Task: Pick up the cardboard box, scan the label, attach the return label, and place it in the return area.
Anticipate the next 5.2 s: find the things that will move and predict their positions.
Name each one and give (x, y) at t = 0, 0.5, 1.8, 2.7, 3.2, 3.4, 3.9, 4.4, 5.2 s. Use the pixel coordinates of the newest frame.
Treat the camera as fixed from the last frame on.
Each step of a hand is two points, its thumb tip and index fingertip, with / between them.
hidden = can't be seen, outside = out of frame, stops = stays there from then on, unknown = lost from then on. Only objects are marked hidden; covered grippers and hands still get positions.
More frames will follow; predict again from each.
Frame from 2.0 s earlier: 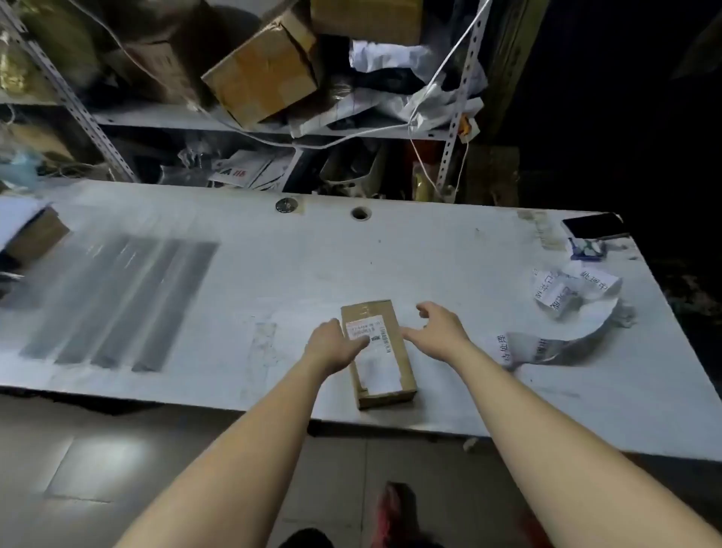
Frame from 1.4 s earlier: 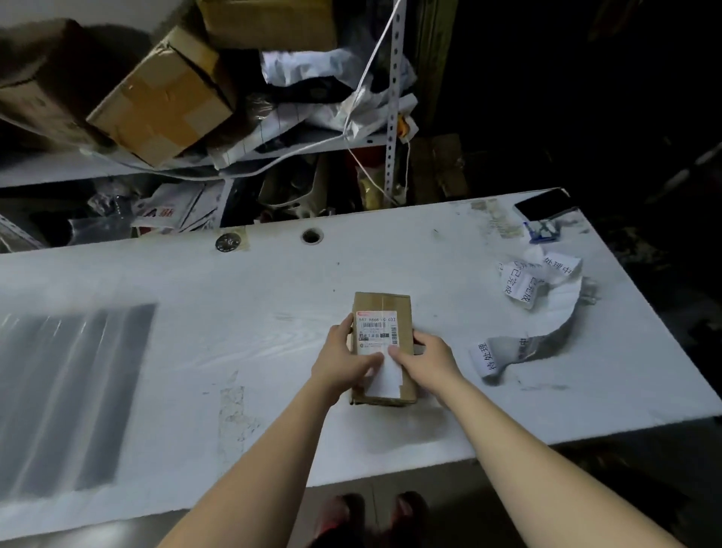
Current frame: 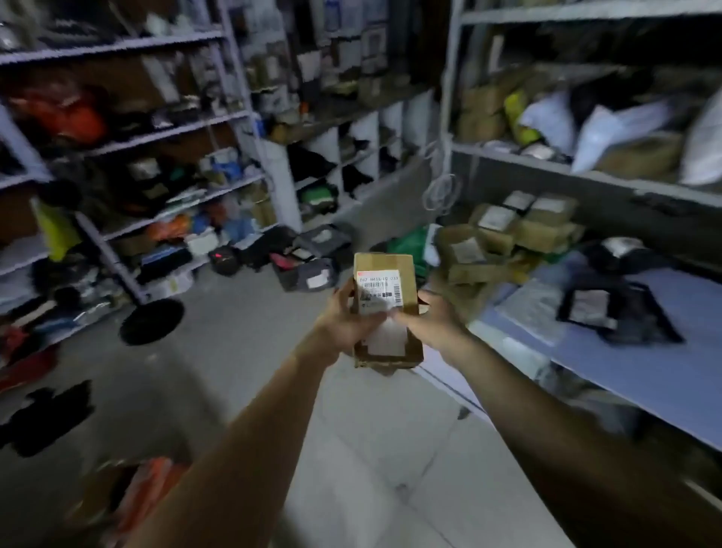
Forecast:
narrow cardboard box with white shipping label: (386, 310) (663, 330) outside outside outside outside outside outside outside
left hand: (389, 314)/(380, 287) (686, 324)/(675, 290) outside outside outside outside outside outside outside
right hand: (386, 308)/(393, 295) (683, 325)/(696, 319) outside outside outside outside outside outside outside

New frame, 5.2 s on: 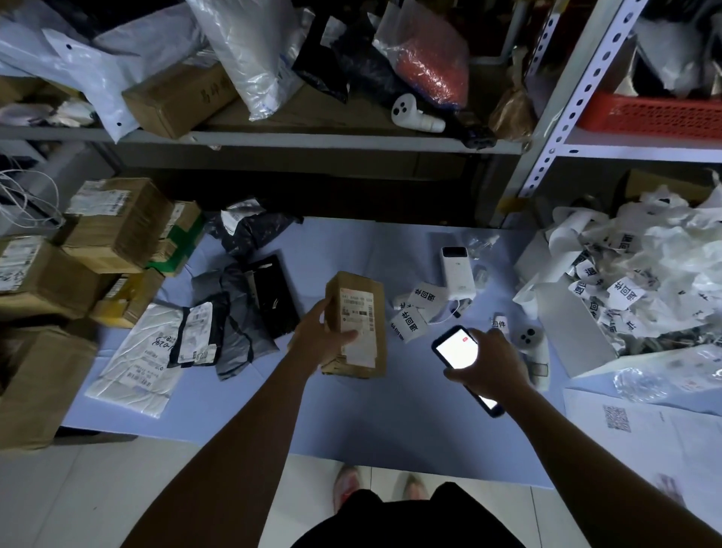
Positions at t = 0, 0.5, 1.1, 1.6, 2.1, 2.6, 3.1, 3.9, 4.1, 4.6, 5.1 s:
narrow cardboard box with white shipping label: (355, 324) (366, 339) (365, 347) stops
black handheld phone scanner: (470, 369) (480, 391) (480, 400) stops
strip of white return labels: (416, 312) (416, 312) (414, 295) (388, 269) (400, 304) (400, 314) (396, 318) (394, 305) (409, 302) (412, 313) (416, 323)
white return label sticker: hidden hidden hidden hidden hidden hidden hidden hidden (373, 280) (376, 311) (382, 288)
left hand: (359, 335)/(337, 303) (363, 347)/(341, 317) (373, 310)/(368, 314) (377, 262)/(378, 247) (395, 277)/(395, 268) (386, 291)/(393, 294) (387, 293)/(395, 292) (376, 276)/(387, 285) (368, 273)/(375, 272) (374, 289)/(376, 264) (371, 295)/(369, 277)
right hand: (444, 374)/(463, 340) (456, 400)/(487, 369) (406, 312)/(408, 304) (395, 295)/(409, 280) (407, 283)/(398, 293) (406, 296)/(400, 306) (401, 300)/(395, 307) (405, 294)/(396, 305) (427, 300)/(419, 309) (401, 293)/(393, 284) (394, 301)/(403, 283)

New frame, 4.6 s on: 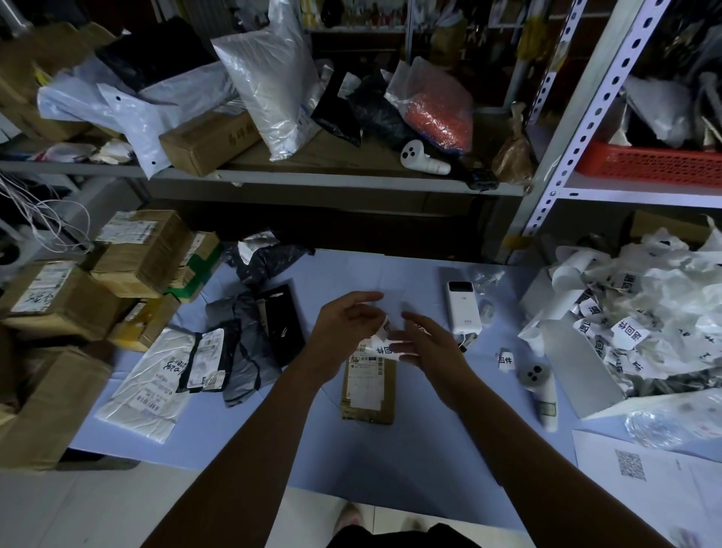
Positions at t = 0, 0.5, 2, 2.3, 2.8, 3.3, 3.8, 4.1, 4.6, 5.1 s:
narrow cardboard box with white shipping label: (370, 380) (370, 380) (370, 380) (374, 370) (304, 346) outside outside outside outside (66, 395)
white return label sticker: (381, 342) (388, 320) (370, 394) (369, 393) (303, 373) outside outside outside outside (57, 414)
left hand: (380, 321)/(382, 297) (377, 326)/(376, 308) (357, 389)/(356, 384) (352, 388)/(344, 373) (283, 383)/(275, 360) outside outside outside outside (26, 408)/(36, 394)
right hand: (406, 325)/(399, 316) (400, 333)/(408, 315) (374, 395)/(372, 394) (378, 397)/(391, 382) (317, 375)/(324, 352) outside outside outside outside (40, 407)/(55, 398)

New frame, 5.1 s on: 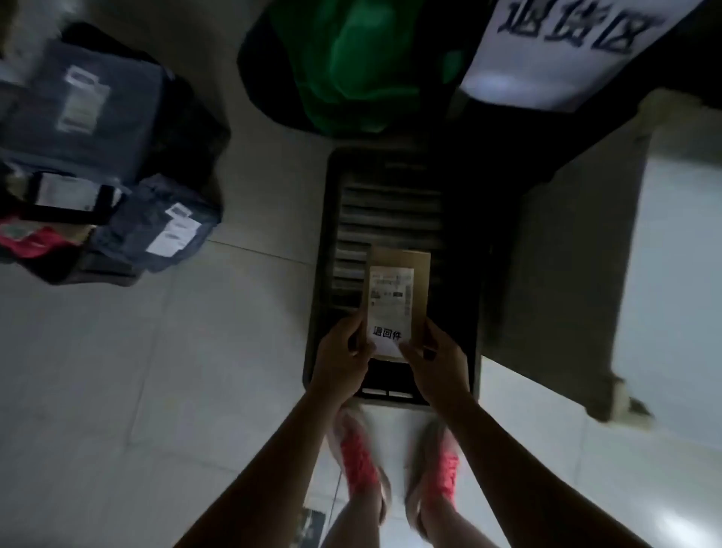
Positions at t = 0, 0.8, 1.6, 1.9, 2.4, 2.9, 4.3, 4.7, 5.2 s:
narrow cardboard box with white shipping label: (396, 303) (390, 319) (391, 325) (391, 325) (391, 325) (391, 325) hidden hidden hidden
right hand: (400, 344)/(409, 320) (407, 330)/(404, 320) unknown

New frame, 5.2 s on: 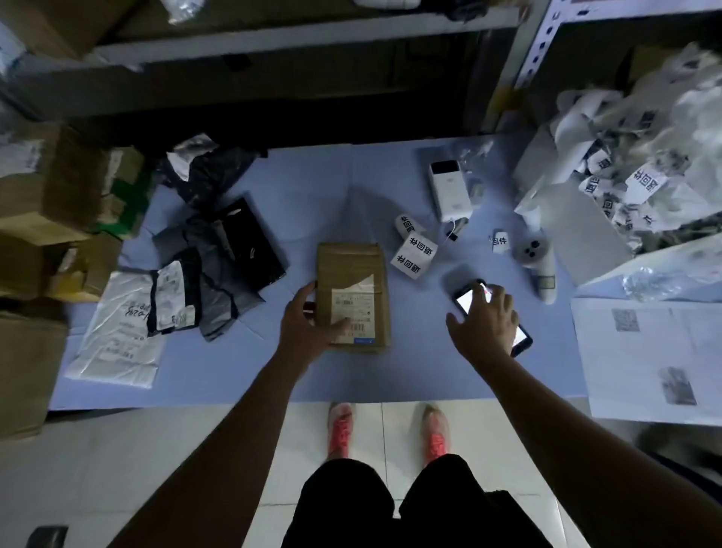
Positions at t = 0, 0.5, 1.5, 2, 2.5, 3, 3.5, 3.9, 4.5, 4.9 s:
cardboard box with torn, blue-marked label: (352, 296) (349, 306) (306, 227) (283, 211) (272, 203) (356, 271) (357, 286) stops
black handheld phone scanner: (492, 319) (483, 317) (413, 282) (421, 298) (423, 306) (492, 330) (504, 322) (514, 323) stops
strip of white return labels: (413, 249) (413, 249) (413, 249) (413, 249) (413, 249) (413, 249) (413, 249) (405, 247) (367, 194) (371, 196)
left hand: (353, 325)/(325, 285) (340, 338)/(317, 307) (286, 274)/(267, 232) (278, 257)/(247, 218) (267, 244)/(238, 207) (343, 299)/(327, 271) (344, 308)/(327, 290) (367, 280)/(354, 265) (351, 187)/(351, 164) (341, 169)/(282, 107)
right hand: (450, 316)/(474, 290) (459, 319)/(486, 292) (383, 289)/(392, 241) (392, 307)/(399, 243) (395, 312)/(395, 253) (457, 325)/(485, 289) (469, 324)/(503, 291) (410, 260)/(415, 255) (399, 212)/(386, 197) (397, 204)/(383, 192)

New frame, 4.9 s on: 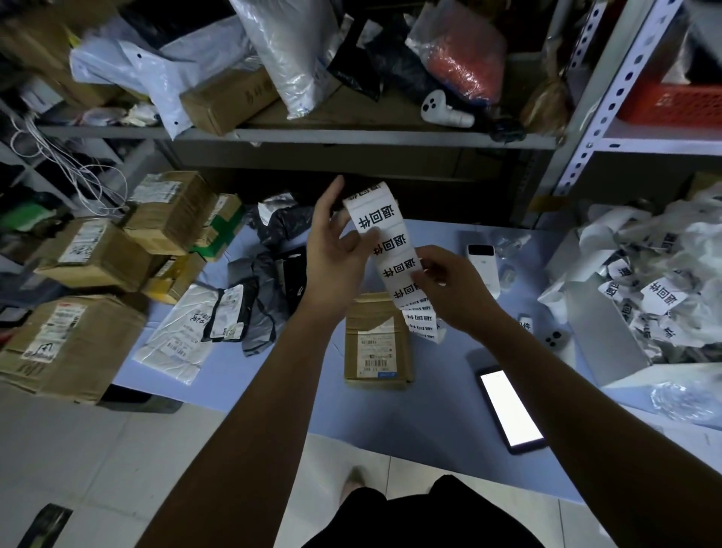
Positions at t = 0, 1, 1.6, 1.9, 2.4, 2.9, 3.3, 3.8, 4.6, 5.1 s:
strip of white return labels: (396, 260) (394, 255) (408, 263) (408, 270) (412, 281) (451, 294) (431, 282) stops
white return label sticker: hidden (373, 178) (385, 176) (389, 189) (395, 220) (399, 224) (389, 259) (366, 277) (370, 321) (368, 321)
left hand: (374, 236)/(342, 189) (374, 211)/(360, 158) (378, 197)/(374, 166) (376, 196)/(376, 177) (390, 211)/(397, 211) (388, 230)/(372, 205) (383, 264)/(370, 236) (351, 278)/(343, 254) (360, 323)/(359, 325) (366, 355)/(359, 331)
right hand: (416, 270)/(407, 259) (389, 208)/(379, 198) (390, 185)/(378, 198) (388, 197)/(378, 212) (408, 214)/(405, 227) (471, 225)/(474, 241) (421, 250)/(418, 249) (372, 273)/(381, 262) (380, 324)/(380, 323) (382, 344)/(392, 336)

